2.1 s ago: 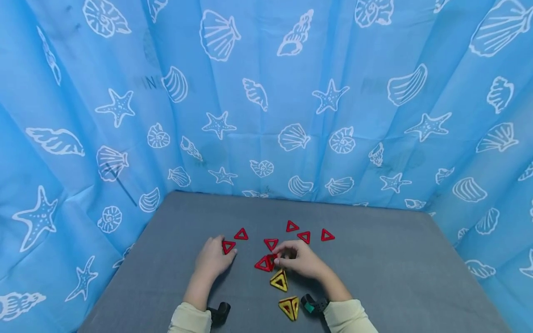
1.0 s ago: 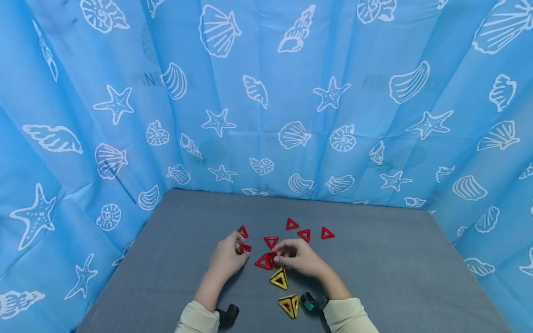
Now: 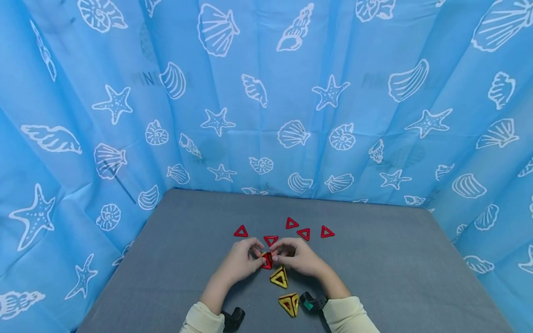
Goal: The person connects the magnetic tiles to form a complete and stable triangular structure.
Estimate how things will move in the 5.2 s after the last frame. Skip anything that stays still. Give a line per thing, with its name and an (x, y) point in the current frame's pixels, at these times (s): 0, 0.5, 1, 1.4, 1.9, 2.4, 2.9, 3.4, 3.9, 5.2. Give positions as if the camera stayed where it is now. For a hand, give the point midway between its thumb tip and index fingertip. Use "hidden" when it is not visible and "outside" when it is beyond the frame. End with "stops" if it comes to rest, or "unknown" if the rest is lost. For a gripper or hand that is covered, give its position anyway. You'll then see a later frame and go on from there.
red and yellow triangular magnetic tile: (271, 240) (271, 240) (271, 240) (271, 242) (272, 237) (279, 244) (273, 255) (274, 260) stops
right hand: (277, 254) (280, 249) (278, 240) (276, 242) (279, 238) (286, 241) (280, 252) (280, 250) (281, 257) (277, 254)

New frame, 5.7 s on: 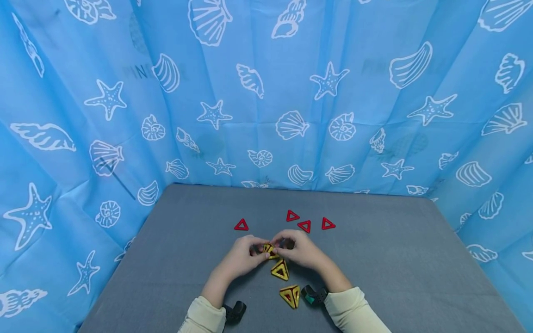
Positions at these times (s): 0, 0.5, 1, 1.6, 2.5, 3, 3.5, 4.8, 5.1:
red and yellow triangular magnetic tile: (242, 226) (242, 226) (242, 226) (242, 226) (242, 226) (240, 226) (244, 228) (262, 234) (263, 234)
red and yellow triangular magnetic tile: (305, 226) (305, 226) (305, 226) (305, 226) (304, 226) (303, 227) (302, 227) (275, 226) (273, 225)
left hand: (276, 249) (276, 250) (276, 250) (274, 251) (240, 217) (245, 225) (248, 229) (264, 236) (266, 236)
right hand: (277, 248) (277, 249) (277, 250) (286, 238) (310, 225) (311, 228) (311, 229) (284, 225) (280, 225)

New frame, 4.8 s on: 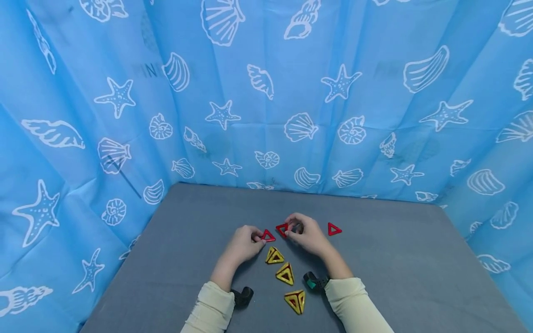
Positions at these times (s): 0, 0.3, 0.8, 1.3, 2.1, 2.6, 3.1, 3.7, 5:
red and yellow triangular magnetic tile: (282, 229) (279, 229) (278, 228) (275, 230) stops
red and yellow triangular magnetic tile: (298, 218) (298, 218) (298, 218) (298, 218) (298, 219) (298, 219) (296, 224) (285, 230) (276, 232)
left hand: (270, 238) (272, 239) (273, 238) (274, 227) (276, 232) stops
right hand: (290, 228) (287, 228) (286, 227) (283, 230) (286, 228) (304, 219) (302, 225) (290, 230) (283, 231)

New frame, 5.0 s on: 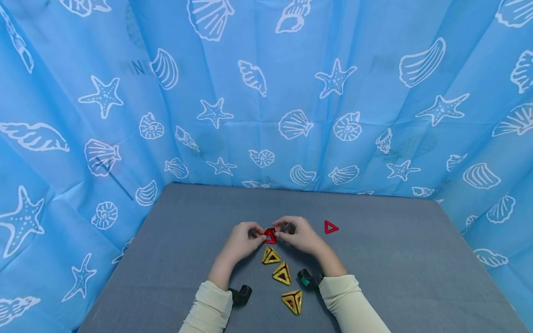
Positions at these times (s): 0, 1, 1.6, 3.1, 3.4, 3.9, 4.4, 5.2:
red and yellow triangular magnetic tile: (330, 228) hidden (330, 226) (311, 225) (297, 230) (284, 236) (279, 237) (275, 237)
right hand: (279, 230) (314, 219) (339, 228) (318, 225) (305, 231) (291, 236) (287, 236) (281, 235)

